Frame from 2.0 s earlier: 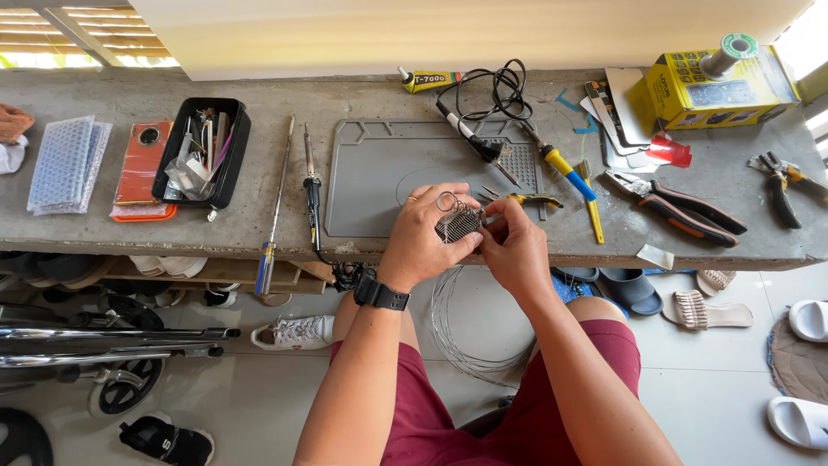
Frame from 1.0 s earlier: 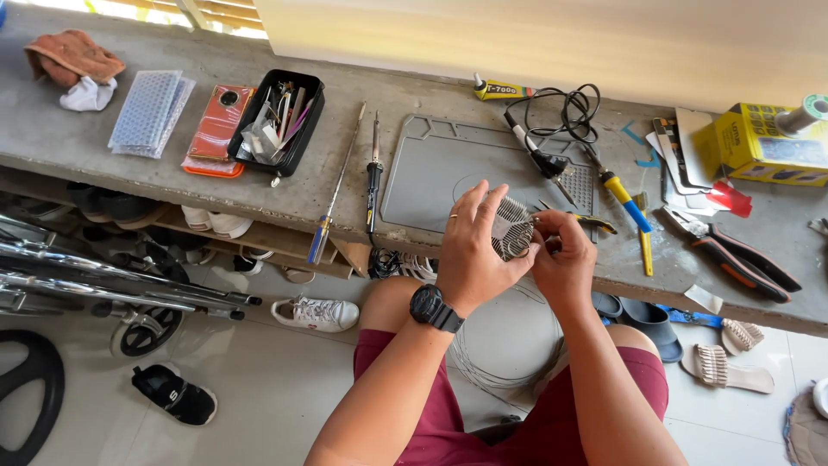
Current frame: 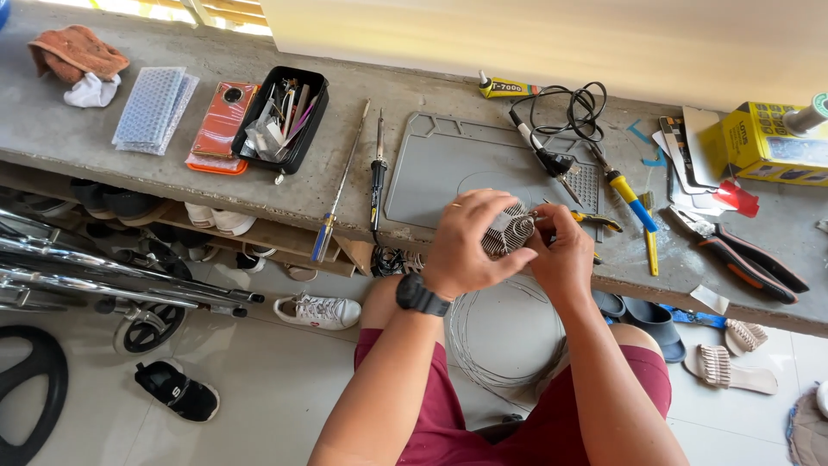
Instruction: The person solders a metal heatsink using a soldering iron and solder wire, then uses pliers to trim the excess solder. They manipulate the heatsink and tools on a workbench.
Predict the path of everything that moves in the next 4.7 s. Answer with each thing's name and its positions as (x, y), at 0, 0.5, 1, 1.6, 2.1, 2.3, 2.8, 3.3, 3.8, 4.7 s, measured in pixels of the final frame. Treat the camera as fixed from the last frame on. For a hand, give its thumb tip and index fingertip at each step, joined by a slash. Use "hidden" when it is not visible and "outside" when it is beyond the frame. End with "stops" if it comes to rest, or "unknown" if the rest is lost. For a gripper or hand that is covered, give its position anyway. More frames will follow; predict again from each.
finned metal heatsink with coiled wire: (507, 230) (513, 225) (516, 230) (512, 230) (515, 233) (515, 234) (507, 224) (497, 218) stops
left hand: (532, 254)/(519, 200) (529, 221)/(526, 208) (534, 233)/(532, 218) (532, 217)/(531, 214) (535, 217)/(531, 217) (535, 217)/(531, 217) (524, 203)/(519, 204) (505, 196)/(501, 198) (504, 194)/(499, 195) (515, 206)/(504, 196)
right hand: (532, 231)/(535, 215) (534, 230)/(534, 217) (530, 231)/(532, 212) (529, 233)/(534, 217) (529, 234)/(531, 214) (529, 234)/(532, 212) (525, 228)/(534, 221) (519, 224)/(530, 206) (519, 215)/(525, 203) (525, 214)/(526, 199)

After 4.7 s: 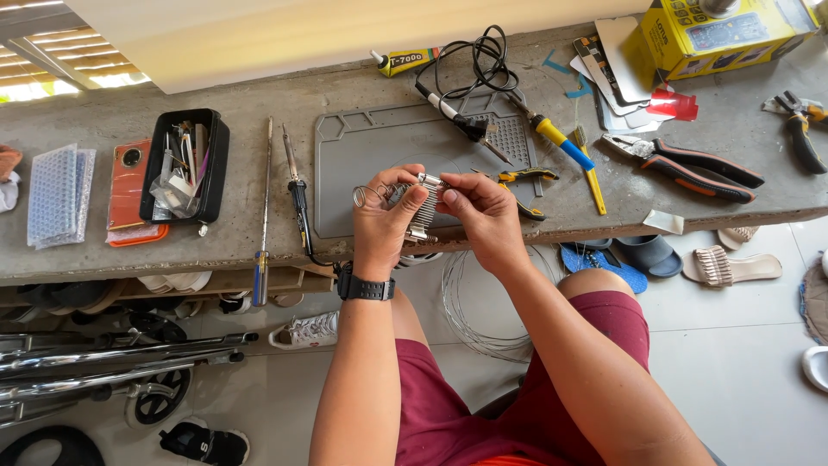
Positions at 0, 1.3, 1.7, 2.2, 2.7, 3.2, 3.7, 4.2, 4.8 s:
finned metal heatsink with coiled wire: (419, 205) (424, 255) (418, 307) (432, 324) (430, 330) (427, 336) (422, 345) (441, 352) (443, 357)
left hand: (429, 188)/(419, 180) (450, 275)/(436, 220) (429, 325)/(412, 256) (431, 314)/(417, 270) (431, 314)/(414, 296) (423, 312)/(414, 296) (407, 316)/(413, 302) (418, 315)/(448, 293) (426, 303)/(464, 308)
right hand: (447, 191)/(445, 175) (452, 233)/(445, 218) (453, 273)/(445, 258) (459, 287)/(453, 276) (459, 299)/(452, 285) (438, 298)/(440, 304) (437, 307)/(440, 316) (457, 303)/(456, 310) (462, 316)/(448, 312)

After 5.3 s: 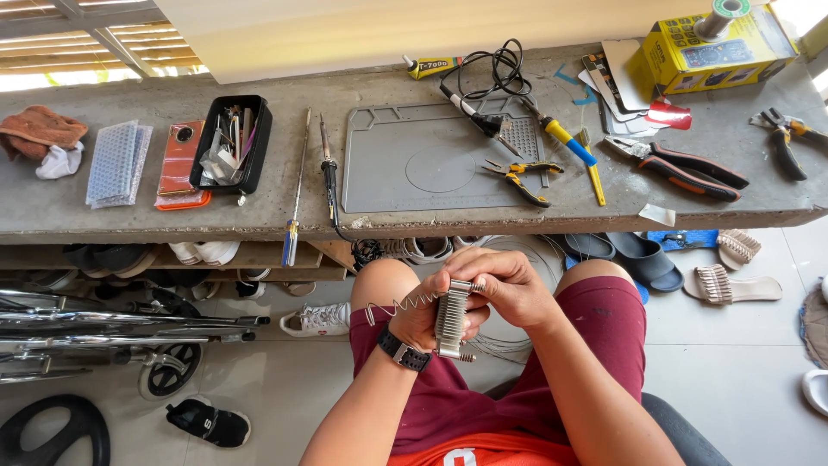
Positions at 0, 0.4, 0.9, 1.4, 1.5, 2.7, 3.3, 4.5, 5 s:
finned metal heatsink with coiled wire: (453, 317) (455, 323) (467, 330) (461, 323) (458, 323) (463, 324) (472, 342) (450, 322) (444, 323)
left hand: (444, 277)/(475, 281) (453, 280)/(489, 290) (480, 283)/(491, 279) (486, 309)/(468, 288) (484, 305)/(468, 282) (477, 343)/(475, 305) (465, 340)/(479, 327) (469, 337)/(448, 294) (461, 342)/(449, 304)
right hand: (475, 283)/(458, 279) (479, 285)/(466, 287) (492, 297)/(484, 292) (484, 291)/(487, 297) (482, 292)/(485, 299) (461, 293)/(473, 308) (463, 291)/(469, 313) (472, 304)/(462, 301) (467, 305)/(459, 301)

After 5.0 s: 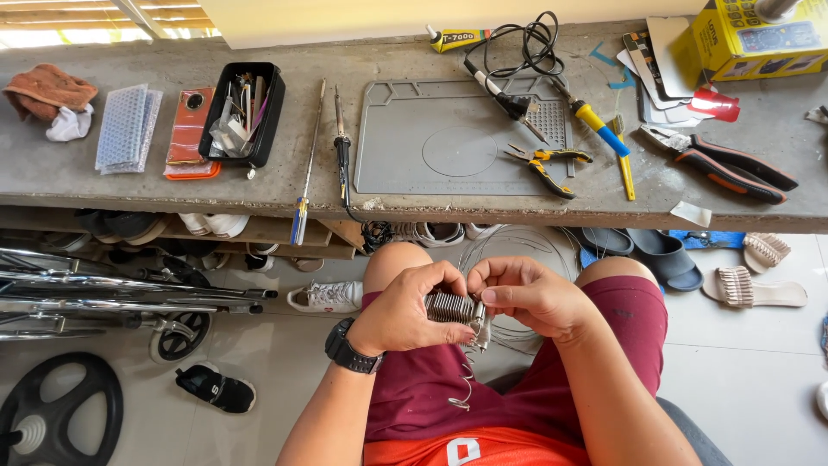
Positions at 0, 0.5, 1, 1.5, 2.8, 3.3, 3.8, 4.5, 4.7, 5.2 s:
finned metal heatsink with coiled wire: (457, 313) (466, 285) (490, 276) (476, 263) (446, 280) (442, 273) (445, 275) (441, 283) (443, 289) (446, 292)
yellow and black needle-nose pliers: (542, 160) (542, 160) (542, 160) (542, 160) (542, 160) (542, 160) (540, 162) (524, 272) stops
left hand: (473, 335)/(462, 294) (482, 283)/(474, 235) (480, 239)/(496, 241) (460, 260)/(477, 221) (446, 255)/(455, 245) (437, 247)/(446, 242) (440, 247)/(452, 242) (439, 254)/(451, 244) (444, 259)/(455, 250) (453, 263)/(463, 255)
right hand: (482, 296)/(473, 292) (500, 265)/(489, 257) (523, 246)/(511, 238) (511, 244)/(503, 236) (486, 256)/(472, 243) (484, 249)/(480, 238) (531, 188)/(550, 149) (532, 269)/(504, 282) (527, 275)/(502, 288) (528, 276)/(513, 287)

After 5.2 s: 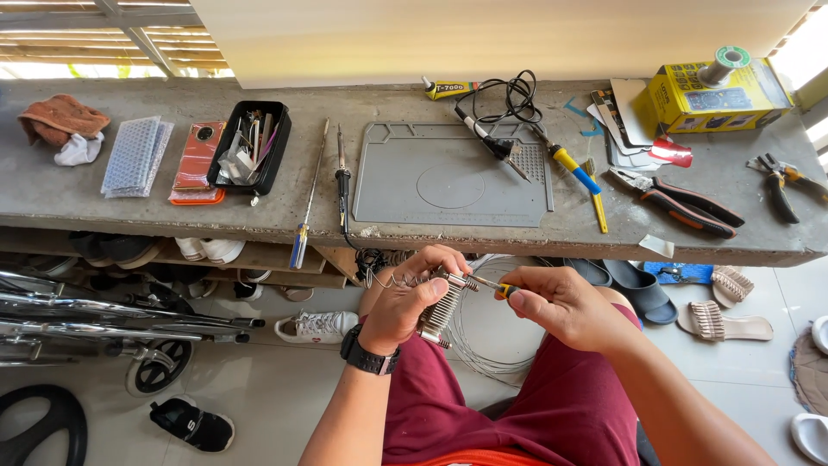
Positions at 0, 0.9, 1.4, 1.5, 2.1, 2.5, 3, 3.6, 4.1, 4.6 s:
finned metal heatsink with coiled wire: (440, 306) (443, 308) (441, 305) (440, 305) (427, 299) (438, 306) (445, 305) (447, 315) (447, 309) (474, 292)
yellow and black needle-nose pliers: (506, 291) (516, 289) (509, 292) (508, 292) (515, 324) (516, 324) (525, 320) (522, 327) (524, 300) (516, 188)
left hand: (446, 279)/(455, 272) (458, 279)/(472, 282) (458, 276)/(467, 281) (459, 276)/(468, 278) (449, 298)/(455, 286) (462, 311)/(472, 296) (467, 305)/(475, 294) (466, 306)/(474, 299) (457, 289)/(467, 282) (470, 264)/(489, 267)
right hand: (514, 293)/(500, 306) (517, 301)/(512, 283) (514, 305)/(515, 279) (513, 306)/(516, 277) (527, 328)/(499, 333) (522, 325)/(501, 345) (519, 323)/(511, 344) (514, 344)/(517, 330) (513, 317)/(506, 298) (504, 205)/(500, 197)

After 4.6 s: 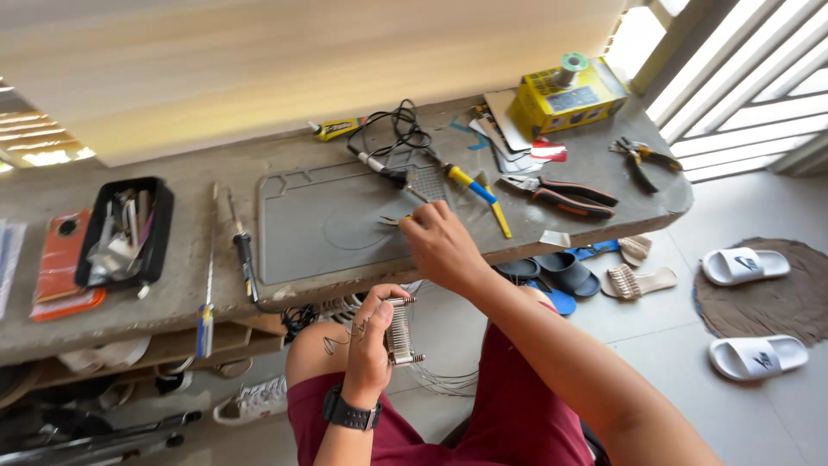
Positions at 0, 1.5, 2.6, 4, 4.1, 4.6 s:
finned metal heatsink with coiled wire: (399, 333) (390, 311) (396, 325) (416, 331) stops
orange and black combination pliers: (552, 193) (481, 338) (471, 352) (473, 346) stops
left hand: (387, 306)/(407, 303) (422, 328)/(406, 294) (422, 327)/(417, 312) (417, 312)/(422, 303) (417, 309)/(422, 303) (422, 305)/(428, 304)
right hand: (413, 234)/(406, 227) (489, 368)/(465, 353) (481, 390)/(464, 364) (471, 382)/(457, 335) (473, 380)/(461, 330) (477, 375)/(461, 324)

